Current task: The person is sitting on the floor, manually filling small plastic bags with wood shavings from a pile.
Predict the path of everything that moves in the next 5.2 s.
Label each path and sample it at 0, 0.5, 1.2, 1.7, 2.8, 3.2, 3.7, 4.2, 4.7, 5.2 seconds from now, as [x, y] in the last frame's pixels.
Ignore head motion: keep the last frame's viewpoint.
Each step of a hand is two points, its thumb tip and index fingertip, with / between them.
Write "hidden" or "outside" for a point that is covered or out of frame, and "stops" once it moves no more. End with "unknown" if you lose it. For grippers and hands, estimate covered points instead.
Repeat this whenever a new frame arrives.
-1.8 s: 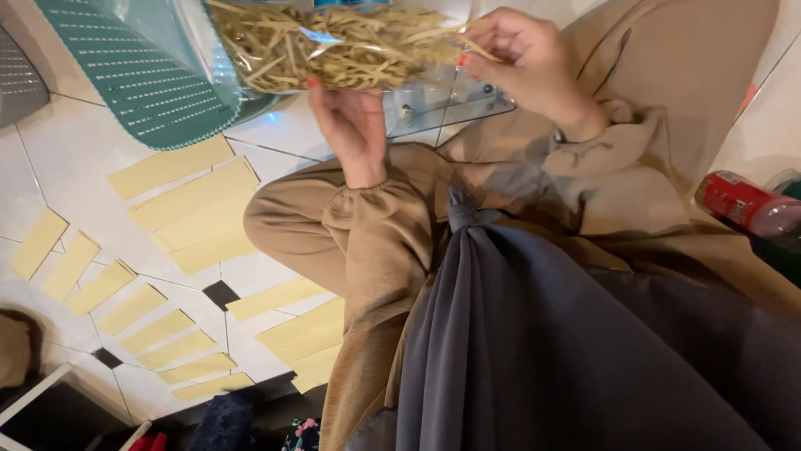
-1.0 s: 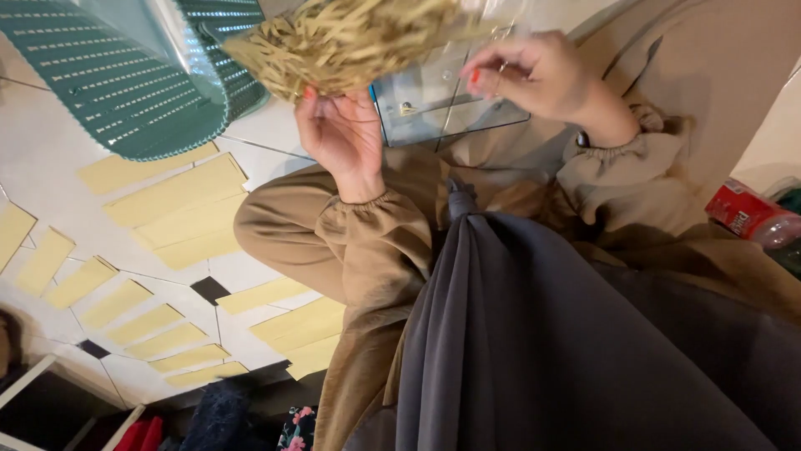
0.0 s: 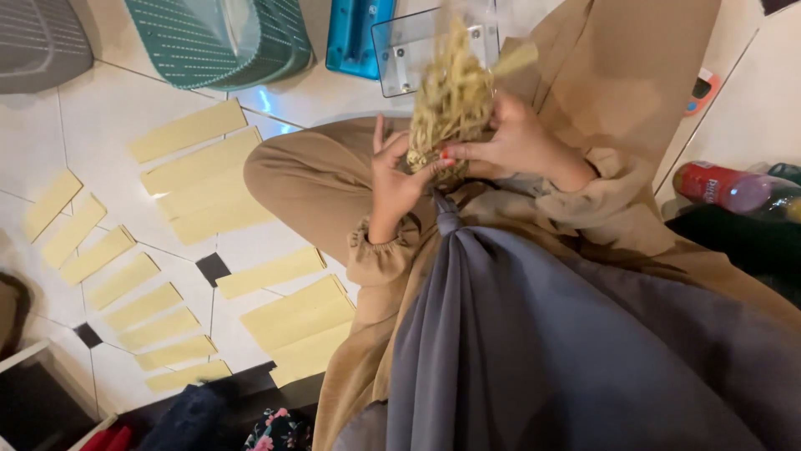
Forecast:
clear plastic bag of yellow shavings: [451, 106] [439, 135] [395, 139] [389, 124] [381, 155] [407, 168] [444, 172] [448, 171] [448, 192] [450, 190]
left hand: [451, 159]/[437, 141] [455, 175]/[430, 179] [426, 166]/[403, 164] [427, 169]/[395, 154] [425, 191]/[402, 183] [441, 188]/[410, 169] [436, 232]/[383, 170] [430, 221]/[435, 210] [481, 243]/[432, 193] [493, 243]/[446, 196]
right hand: [451, 153]/[454, 112] [451, 146]/[454, 132] [445, 174]/[458, 158] [446, 167]/[491, 166] [443, 165]/[483, 168] [449, 164]/[446, 145] [457, 188]/[452, 154] [440, 181]/[436, 143] [450, 222]/[428, 165] [441, 207]/[425, 171]

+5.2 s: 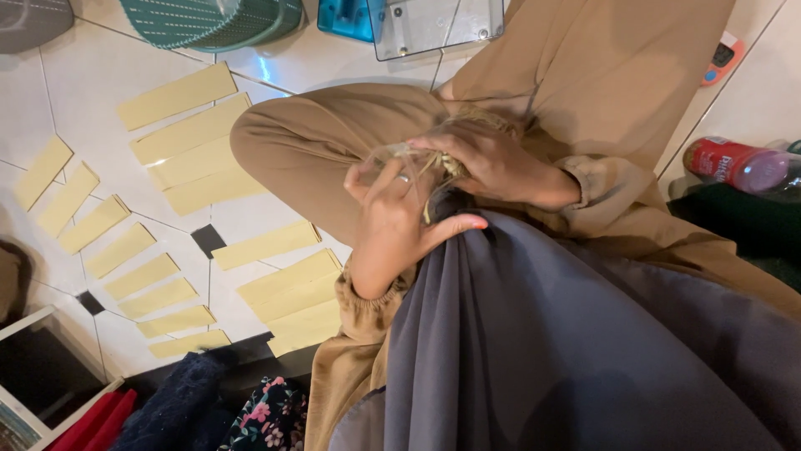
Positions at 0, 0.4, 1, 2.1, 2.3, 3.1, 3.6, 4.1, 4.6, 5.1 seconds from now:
clear plastic bag of yellow shavings: [442, 163] [444, 163] [437, 166] [440, 151] [444, 157] [450, 160] [461, 160] [446, 152] [445, 139] [447, 105]
left hand: [484, 221]/[437, 169] [454, 204]/[435, 165] [389, 180]/[394, 177] [403, 189]/[390, 198] [391, 176]/[333, 150] [462, 218]/[435, 141] [495, 197]/[456, 148] [449, 203]/[426, 172] [455, 173]/[442, 160] [465, 189]/[446, 161]
right hand: [432, 182]/[416, 142] [433, 178]/[420, 140] [439, 207]/[417, 133] [446, 169]/[428, 129] [433, 168]/[423, 138] [436, 183]/[412, 135] [438, 188]/[417, 149] [446, 172]/[430, 135] [463, 111]/[426, 90] [481, 36]/[481, 63]

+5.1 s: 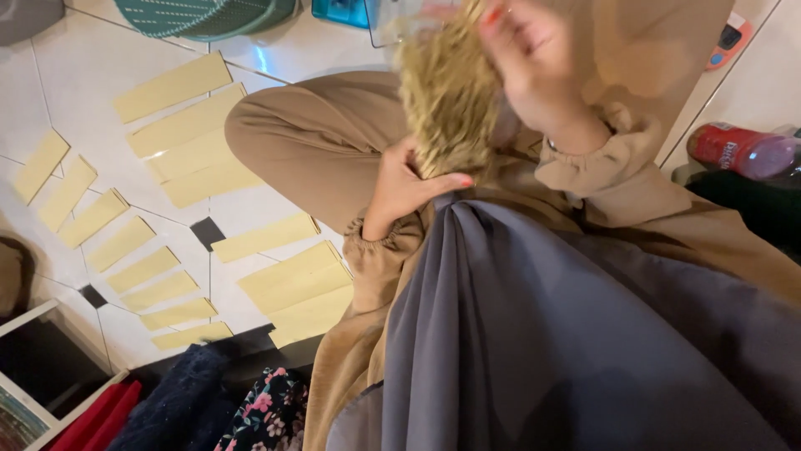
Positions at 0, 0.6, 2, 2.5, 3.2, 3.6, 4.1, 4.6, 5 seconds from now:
clear plastic bag of yellow shavings: [448, 94] [442, 81] [427, 148] [437, 149] [444, 152] [443, 132] [440, 133] [435, 135] [444, 135]
left hand: [468, 179]/[448, 152] [433, 164]/[394, 102] [397, 141]/[420, 124] [448, 153]/[432, 133] [440, 144]/[436, 142] [422, 123]/[391, 86] [433, 135]/[411, 120] [447, 140]/[425, 145] [424, 141]/[402, 142]
right hand: [483, 21]/[484, 50] [493, 10]/[501, 51] [439, 126]/[421, 99] [442, 124]/[403, 108] [435, 115]/[408, 109] [456, 107]/[424, 92] [450, 113]/[427, 92] [441, 122]/[415, 100] [461, 105]/[431, 93]

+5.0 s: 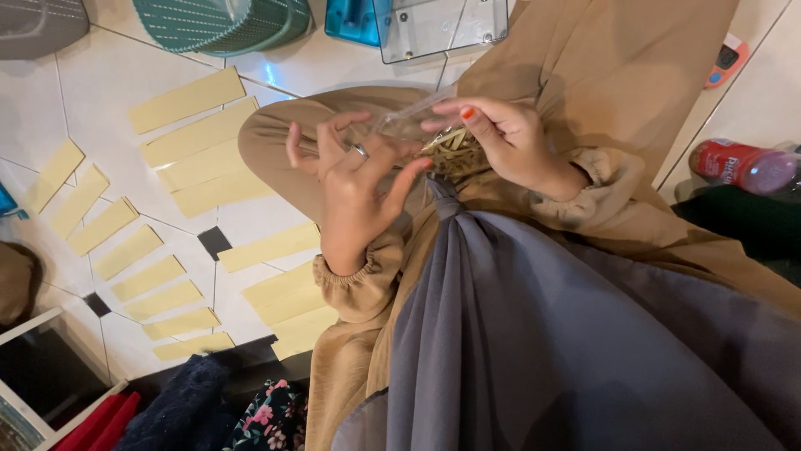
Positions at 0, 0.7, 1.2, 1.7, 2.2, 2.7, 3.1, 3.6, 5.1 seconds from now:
left hand: [430, 153]/[408, 153] [414, 143]/[385, 150] [413, 147]/[376, 128] [412, 142]/[407, 142] [392, 142]/[389, 138] [442, 148]/[419, 131] [434, 152]/[429, 145] [435, 151]/[436, 147] [389, 146]/[389, 150]
right hand: [465, 118]/[436, 108] [454, 133]/[442, 125] [465, 115]/[460, 107] [454, 129]/[453, 121] [471, 108]/[466, 99] [449, 126]/[442, 113] [442, 126]/[432, 126] [442, 125]/[432, 123] [444, 120]/[437, 126]

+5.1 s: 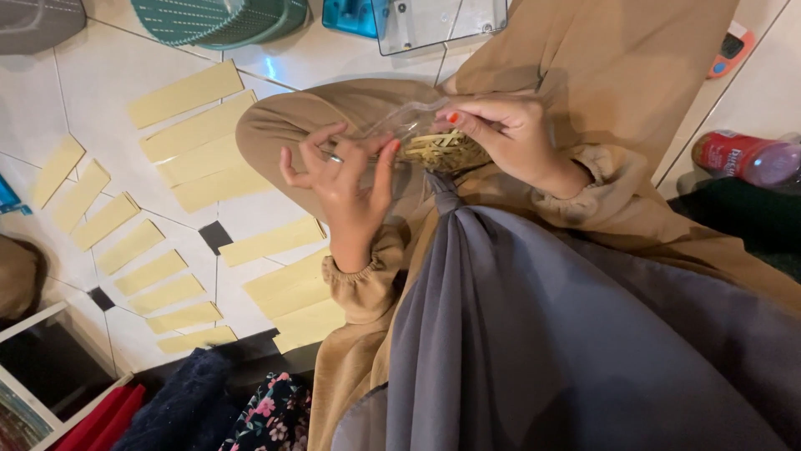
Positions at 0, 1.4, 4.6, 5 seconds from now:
clear plastic bag of yellow shavings: [443, 147] [439, 166] [460, 113] [452, 92]
left hand: [387, 140]/[388, 144] [415, 145]/[419, 143] outside outside
right hand: [443, 115]/[436, 120] [434, 143]/[422, 129] [498, 93]/[490, 105] [494, 74]/[480, 84]

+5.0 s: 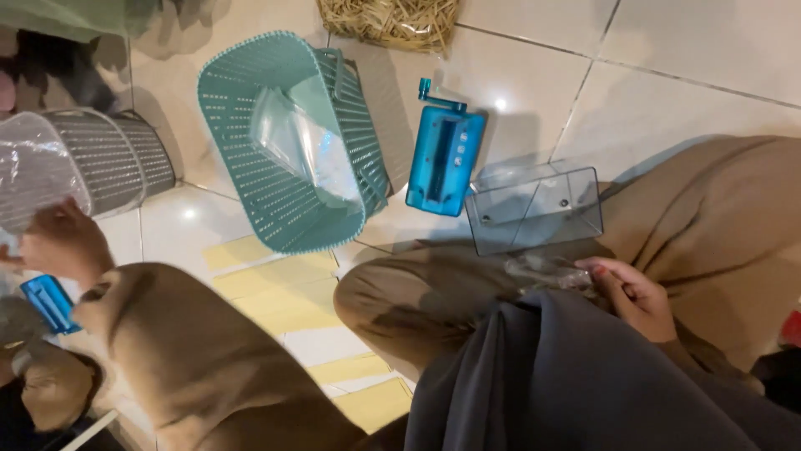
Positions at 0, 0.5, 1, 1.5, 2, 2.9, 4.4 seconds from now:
clear plastic bag of yellow shavings: [551, 274] [555, 289] [565, 291] [553, 289] [559, 292] stops
left hand: [65, 195]/[70, 214] [379, 289]/[367, 279] [498, 259]/[499, 237] [503, 246]/[500, 237] [509, 255]/[512, 246] [507, 262]/[517, 270] [523, 262]/[508, 270]
right hand: [597, 270]/[577, 268] [585, 259]/[575, 239] [580, 235]/[574, 226] [555, 237]/[548, 226] [566, 226]/[560, 227] [572, 247]/[546, 231] [557, 238]/[541, 231]

